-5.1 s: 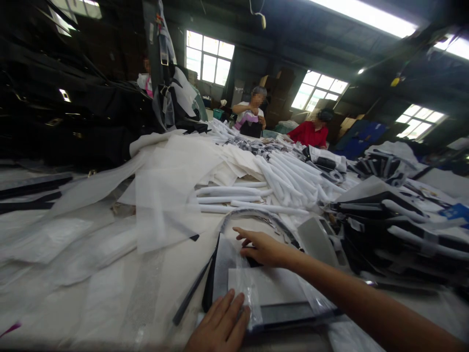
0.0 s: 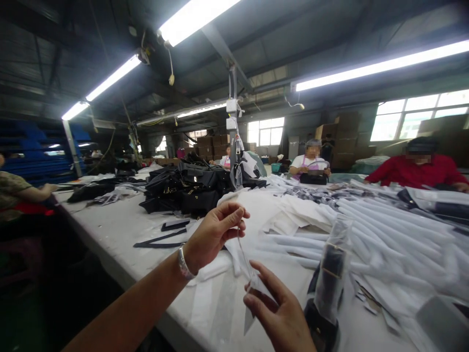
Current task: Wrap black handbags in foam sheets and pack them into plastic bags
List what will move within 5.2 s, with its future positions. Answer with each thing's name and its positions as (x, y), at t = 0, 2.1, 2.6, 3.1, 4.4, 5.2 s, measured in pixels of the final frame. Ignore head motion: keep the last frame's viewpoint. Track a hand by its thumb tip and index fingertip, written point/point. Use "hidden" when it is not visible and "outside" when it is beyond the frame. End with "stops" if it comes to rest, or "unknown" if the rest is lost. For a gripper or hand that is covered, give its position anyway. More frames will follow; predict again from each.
black handbag with wrapped handles: (326, 298) (326, 298) (327, 311) (327, 313) (327, 319) (327, 319)
brown hang tag with string: (254, 293) hidden hidden hidden (368, 351) hidden
left hand: (246, 212)/(246, 215) (325, 307)/(320, 309) (357, 301)/(354, 274) (346, 282)/(345, 269) (310, 292)/(309, 273) (333, 311)/(321, 265)

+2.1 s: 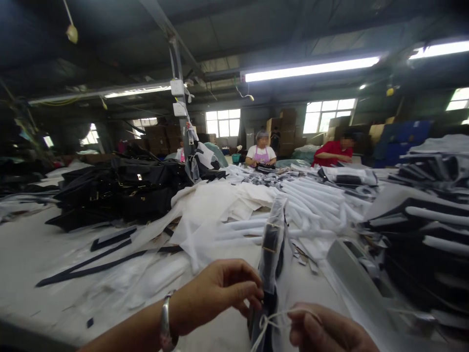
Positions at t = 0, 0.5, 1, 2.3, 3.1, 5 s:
black handbag with wrapped handles: (270, 284) (267, 285) (266, 288) (265, 294) stops
left hand: (262, 287)/(259, 288) (287, 268)/(287, 244) (280, 255)/(280, 243) (252, 274)/(253, 255) (268, 287)/(259, 247) unknown

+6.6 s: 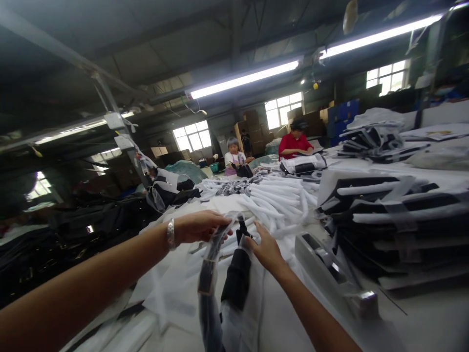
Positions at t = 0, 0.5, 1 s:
black handbag with wrapped handles: (233, 291) (233, 274) (232, 274)
left hand: (236, 222)/(231, 228) (248, 206)/(244, 213) (209, 225)/(226, 246)
right hand: (247, 237)/(252, 221) (243, 235)/(248, 216) (245, 225)/(241, 225)

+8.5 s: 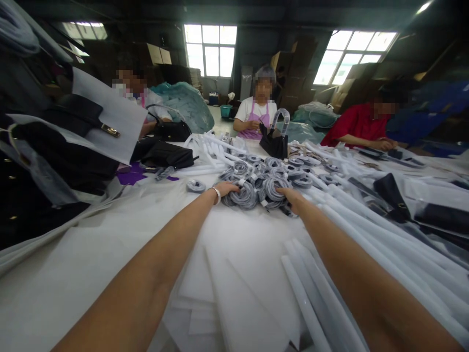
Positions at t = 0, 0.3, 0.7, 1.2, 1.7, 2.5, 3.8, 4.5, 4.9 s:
bunch of coiled wrapped straps: (258, 194) (264, 194) (266, 195) (276, 183) (245, 262) outside stops
left hand: (240, 185)/(239, 186) (249, 184)/(247, 184) (252, 188)/(251, 190) (262, 172)/(264, 175) (159, 268)/(188, 265) unknown

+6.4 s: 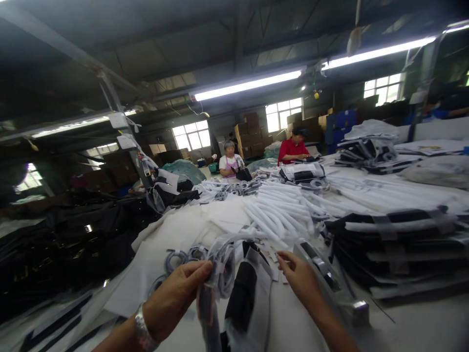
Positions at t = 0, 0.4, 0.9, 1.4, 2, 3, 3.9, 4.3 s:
black handbag with wrapped handles: (238, 301) (230, 298) (220, 294) (221, 299) (217, 308) (208, 319) (219, 318) (221, 324)
single coiled wrapped strap: (225, 271) (220, 264) (214, 257) (213, 255) (212, 261) (214, 263) (224, 260) (224, 260)
small brown paper strip: hidden hidden hidden (284, 244) (227, 276) (196, 257) (206, 275) (206, 270)
right hand: (275, 255)/(272, 255) (261, 250)/(264, 246) (269, 252)/(272, 248) (292, 244)/(288, 231) (235, 282)/(239, 297) (210, 271)/(202, 270) (214, 279)/(218, 274) (211, 284)/(218, 276)

